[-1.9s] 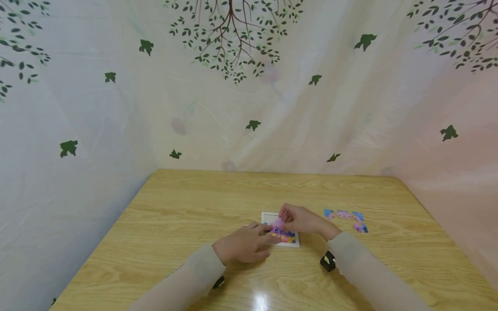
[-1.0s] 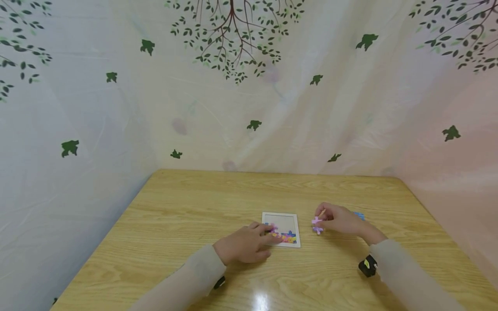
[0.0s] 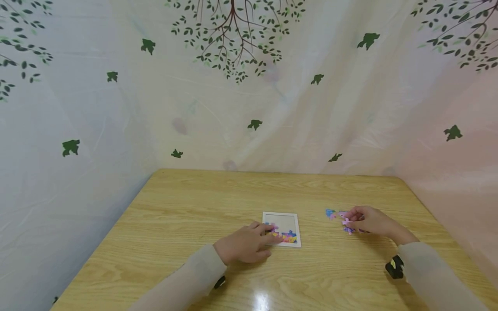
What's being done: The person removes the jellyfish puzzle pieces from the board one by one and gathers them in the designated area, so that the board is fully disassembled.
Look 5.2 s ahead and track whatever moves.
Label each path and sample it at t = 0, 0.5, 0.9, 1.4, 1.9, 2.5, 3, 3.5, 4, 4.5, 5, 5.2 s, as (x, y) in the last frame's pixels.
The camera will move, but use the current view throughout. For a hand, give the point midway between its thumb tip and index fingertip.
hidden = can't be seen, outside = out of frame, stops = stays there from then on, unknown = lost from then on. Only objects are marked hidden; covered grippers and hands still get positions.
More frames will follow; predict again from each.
green and pink edge puzzle piece: (273, 227) (273, 227) (273, 227) (273, 227) (273, 227) (273, 227) (273, 227) (271, 227) (270, 226) (270, 224) (282, 221) (293, 221)
right hand: (346, 223) (345, 222) (346, 222) (340, 220) (324, 220) (298, 222) (277, 226) (274, 227) (274, 226) (274, 222) (285, 219) (295, 219)

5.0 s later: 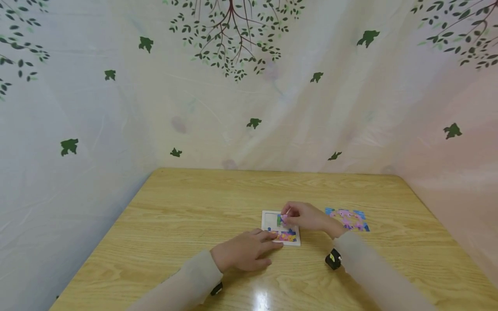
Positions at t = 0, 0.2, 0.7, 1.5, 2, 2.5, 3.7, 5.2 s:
green and pink edge puzzle piece: (282, 219) (292, 219) (318, 220) (332, 221) stops
right hand: (284, 218) (294, 217) (319, 218) (334, 221) (333, 222) (328, 219) (292, 233) (292, 234)

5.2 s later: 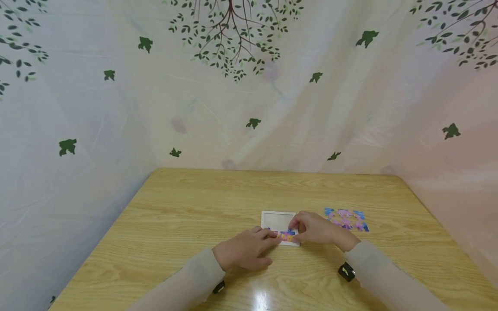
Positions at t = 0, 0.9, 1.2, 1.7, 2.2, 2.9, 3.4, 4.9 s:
blue and orange corner puzzle piece: (291, 235) (297, 233) (312, 234) (347, 235) (366, 240) stops
right hand: (292, 234) (298, 231) (313, 230) (347, 232) (367, 237) (364, 236) (363, 233) (286, 233)

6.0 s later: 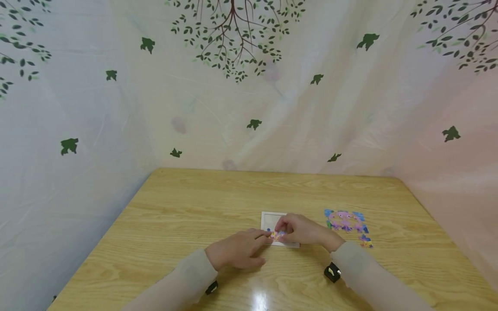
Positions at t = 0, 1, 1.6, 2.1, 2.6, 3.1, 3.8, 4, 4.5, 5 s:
pink and orange edge puzzle piece: (278, 235) (316, 232) (343, 235) (348, 238) (349, 238) stops
right hand: (279, 236) (315, 230) (344, 235) (348, 237) (348, 238) (346, 234) (315, 229) (305, 231) (282, 233) (271, 233)

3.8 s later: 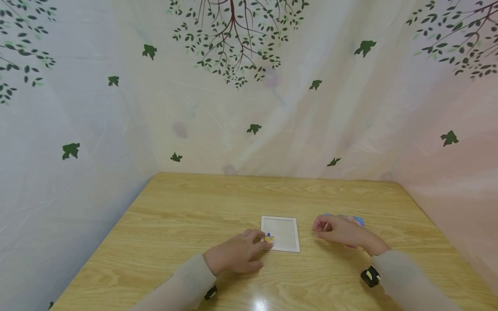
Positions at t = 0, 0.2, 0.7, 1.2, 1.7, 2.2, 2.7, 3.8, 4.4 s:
yellow-orange corner puzzle piece with blue tab: (268, 239) (268, 239) (268, 239) (268, 240) (267, 239) (272, 238) (305, 233) (335, 241) (334, 242)
right hand: (315, 233) (305, 235) (282, 237) (271, 237) (269, 237) (273, 234) (302, 229) (334, 237) (333, 237)

